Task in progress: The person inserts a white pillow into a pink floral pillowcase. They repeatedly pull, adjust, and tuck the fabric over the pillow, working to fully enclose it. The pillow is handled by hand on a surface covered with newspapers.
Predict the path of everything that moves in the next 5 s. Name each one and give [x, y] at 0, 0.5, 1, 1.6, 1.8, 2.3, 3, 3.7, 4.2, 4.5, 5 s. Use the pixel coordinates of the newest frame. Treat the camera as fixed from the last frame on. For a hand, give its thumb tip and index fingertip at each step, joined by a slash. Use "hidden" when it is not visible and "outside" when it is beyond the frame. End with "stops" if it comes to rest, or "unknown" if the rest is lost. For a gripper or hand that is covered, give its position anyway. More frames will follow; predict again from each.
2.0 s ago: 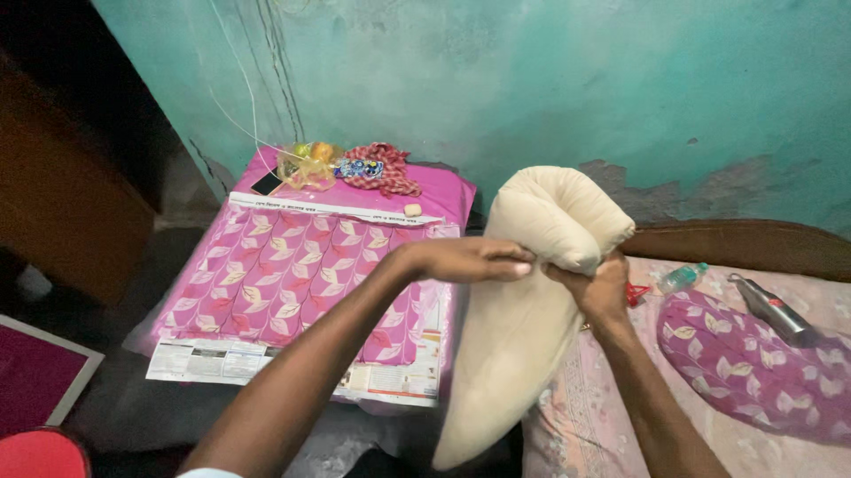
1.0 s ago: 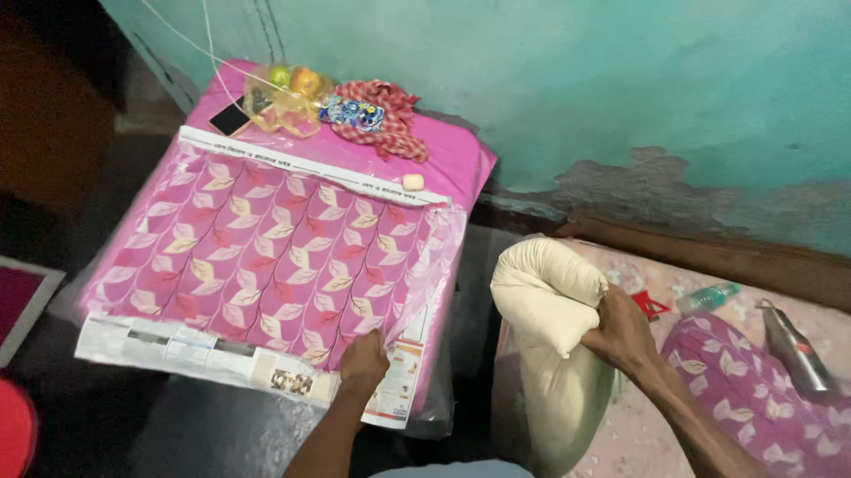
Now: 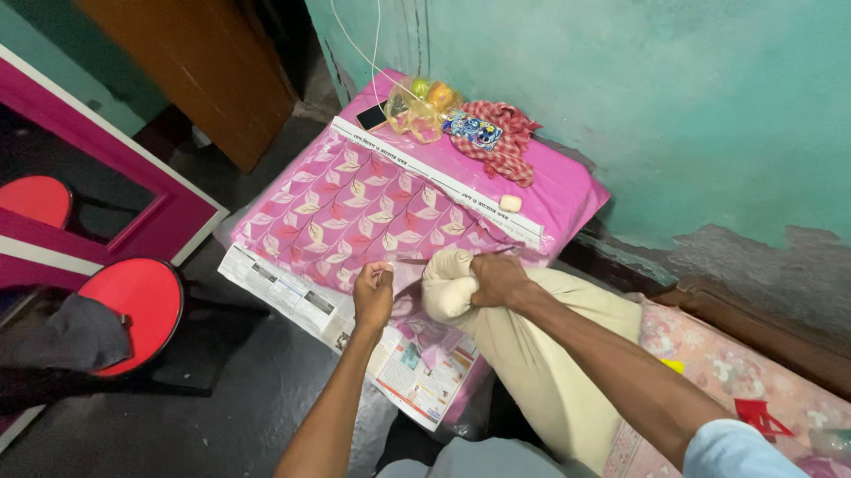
cream-white pillow: [545, 343] [534, 337] [518, 335] [507, 344] [500, 340] [491, 333] [503, 345] [527, 335] [524, 372] [569, 363] [363, 348]
pink leaf-patterned pillowcase: [366, 219] [365, 220] [351, 216] [351, 226] [356, 235] [369, 233] [384, 256] [405, 252] [424, 263] [471, 168] [279, 167]
left hand: [390, 271]/[391, 270] [418, 263]/[422, 264] [389, 298]/[392, 298] [399, 316]/[398, 303] [417, 351]/[419, 345] [384, 358]/[388, 353] [404, 340]/[392, 350] [441, 322]/[436, 320] [447, 352]/[440, 309] [402, 243]/[377, 220] [189, 176]/[175, 193]
right hand: [477, 299]/[481, 278] [456, 321]/[457, 277] [458, 289]/[469, 270] [462, 275]/[463, 258] [470, 285]/[475, 267] [470, 252]/[481, 230] [482, 247]/[487, 225] [455, 379]/[480, 308] [547, 307]/[544, 264] [583, 215]/[573, 188] [410, 222]/[409, 228]

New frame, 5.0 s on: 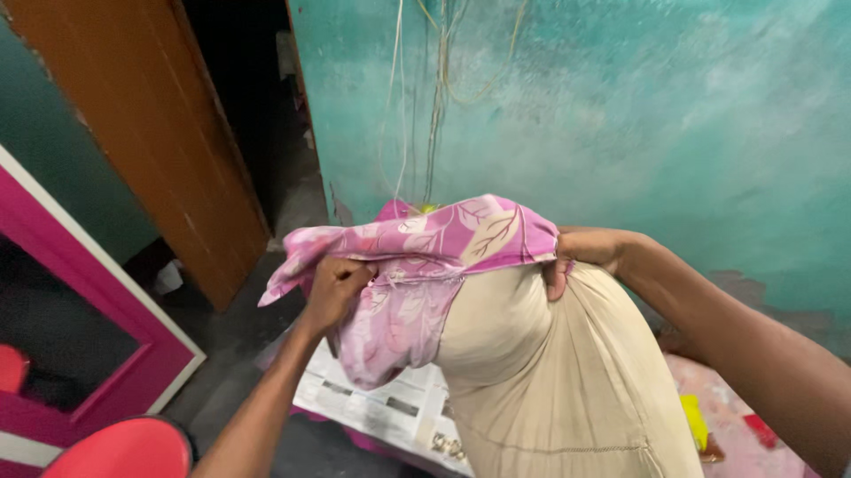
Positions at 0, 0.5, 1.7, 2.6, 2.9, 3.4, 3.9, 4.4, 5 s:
cream-white pillow: [552, 372] [464, 400] [491, 353] [491, 353] [491, 353] [491, 353] [491, 353] [495, 353] [504, 350]
pink leaf-patterned pillowcase: [406, 266] [368, 309] [390, 314] [380, 343] [369, 320] [385, 291] [385, 310] [385, 314] [391, 297]
left hand: [372, 272]/[353, 288] [374, 301]/[365, 321] [433, 254]/[438, 269] [319, 350]/[314, 356] [298, 276]/[294, 288] [323, 215]/[315, 212] [403, 269]/[408, 258] [413, 265]/[415, 268] [465, 282]/[468, 288]
right hand: [553, 279]/[544, 287] [460, 310]/[480, 294] [475, 295]/[472, 297] [428, 354]/[428, 363] [457, 370]/[446, 364] [471, 341]/[465, 353] [504, 310]/[504, 305] [443, 296]/[444, 299] [447, 322]/[443, 320]

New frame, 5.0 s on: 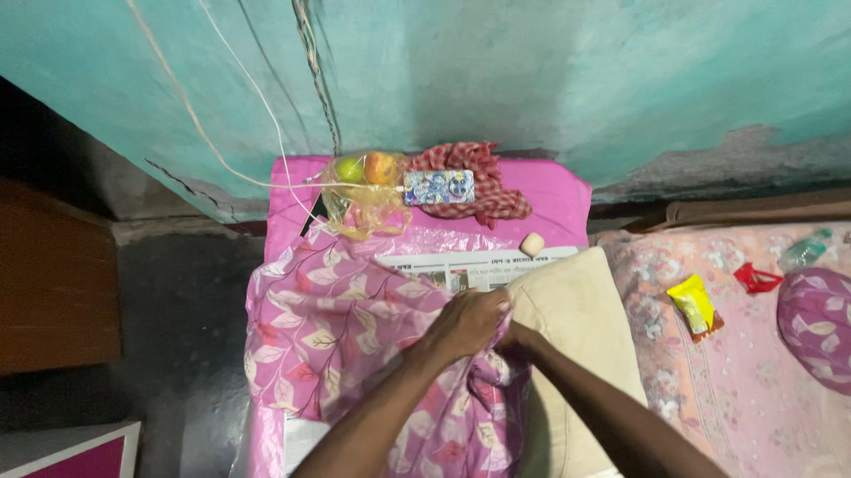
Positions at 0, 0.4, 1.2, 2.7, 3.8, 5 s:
cream-white pillow: [558, 352] [573, 360] [567, 378] [625, 398] [608, 436] [803, 432]
pink leaf-patterned pillowcase: [386, 352] [397, 374] [390, 362] [467, 385] [575, 354] outside
left hand: [499, 310]/[504, 315] [415, 303]/[399, 304] [526, 324]/[521, 325] outside outside [589, 350]/[580, 310]
right hand: [471, 339]/[463, 335] [458, 339]/[435, 329] [447, 327]/[445, 313] [549, 395]/[539, 396] [615, 321]/[607, 302] outside

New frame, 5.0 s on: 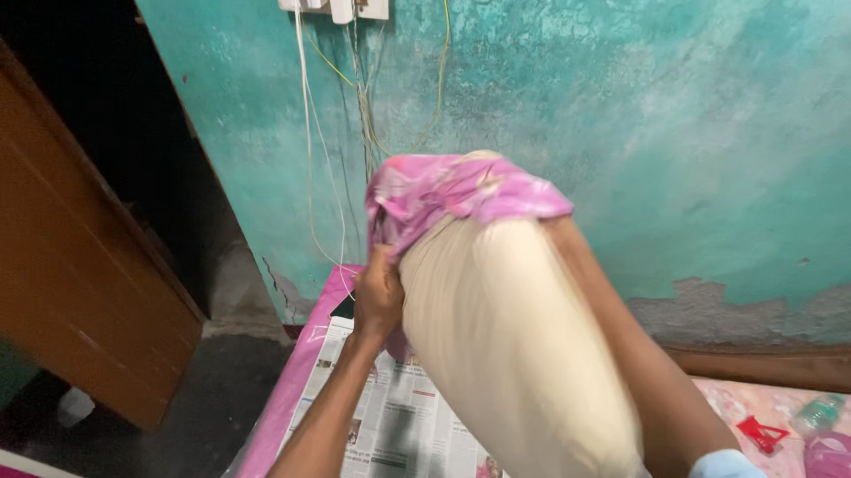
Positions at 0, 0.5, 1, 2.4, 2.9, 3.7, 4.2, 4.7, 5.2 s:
cream-white pillow: [512, 339] [534, 338] [474, 361] [477, 308] [441, 409] [432, 377] [429, 237] [497, 140] [567, 155]
pink leaf-patterned pillowcase: [445, 193] [456, 205] [382, 249] [437, 162] [273, 360] [312, 360] [280, 281] [403, 259] [408, 194]
left hand: [389, 257]/[393, 251] [430, 243]/[435, 254] [470, 231]/[465, 223] [410, 263]/[390, 249] [403, 327]/[399, 325] [367, 335]/[360, 335] [324, 162]/[322, 182] [322, 190]/[306, 189] [453, 200]/[454, 214]
right hand: [503, 203]/[486, 199] [509, 219]/[490, 216] [457, 235]/[443, 230] [524, 200]/[479, 205] [521, 353]/[493, 376] [462, 364]/[456, 362] [485, 171]/[464, 169] [597, 63]/[579, 51] [698, 112]/[674, 100]

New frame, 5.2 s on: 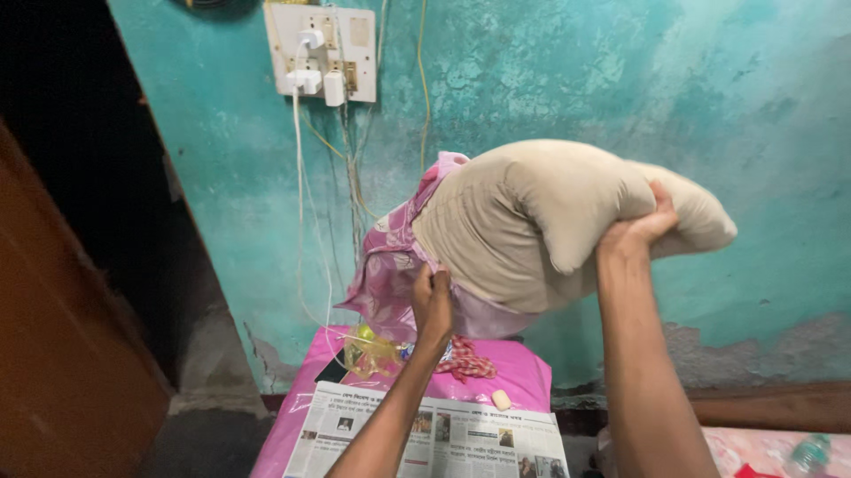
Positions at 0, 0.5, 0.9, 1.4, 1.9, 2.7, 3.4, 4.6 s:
cream-white pillow: [545, 219] [556, 255] [488, 395] outside outside [416, 455] [482, 400] [562, 370]
pink leaf-patterned pillowcase: [399, 266] [388, 252] [353, 316] [376, 410] [377, 420] [436, 328] [463, 289] [500, 257]
left hand: [443, 269]/[444, 282] [538, 261]/[530, 275] [459, 301]/[458, 315] outside/[389, 470] outside [515, 457]/[518, 441] [465, 346]/[463, 349] [458, 356]/[442, 354]
right hand: [656, 180]/[634, 170] [582, 304]/[551, 300] [521, 431]/[493, 442] outside outside/[407, 468] [454, 413]/[448, 397] [472, 275]/[463, 264] [575, 286]/[545, 275]

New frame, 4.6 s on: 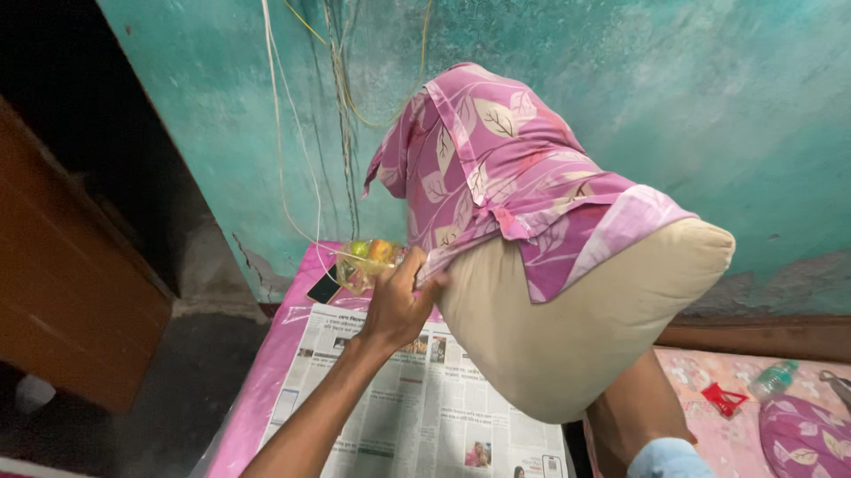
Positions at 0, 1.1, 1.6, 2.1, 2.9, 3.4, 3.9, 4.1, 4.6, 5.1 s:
cream-white pillow: [552, 299] [464, 308] [410, 247] [413, 312] [423, 313] [405, 300] [432, 304] [427, 316] [397, 378] [379, 374]
pink leaf-patterned pillowcase: [499, 173] [306, 308] [271, 261] [240, 289] [295, 260] [339, 198] [323, 217] [304, 221] [288, 292] [256, 268]
left hand: [442, 279]/[425, 276] [342, 239]/[342, 242] [275, 174]/[269, 189] [376, 203]/[371, 204] [427, 247]/[423, 238] [345, 311]/[337, 290] [315, 281]/[317, 282] [330, 232]/[325, 231] [358, 265]/[352, 256] [435, 287]/[429, 279]
right hand: [580, 211]/[546, 197] [487, 277]/[448, 280] [537, 278]/[489, 275] [418, 273]/[445, 199] [414, 239]/[422, 233] [440, 213]/[416, 212] [469, 233]/[445, 224] [463, 234]/[439, 222] [418, 344]/[417, 314] [377, 314]/[376, 297]

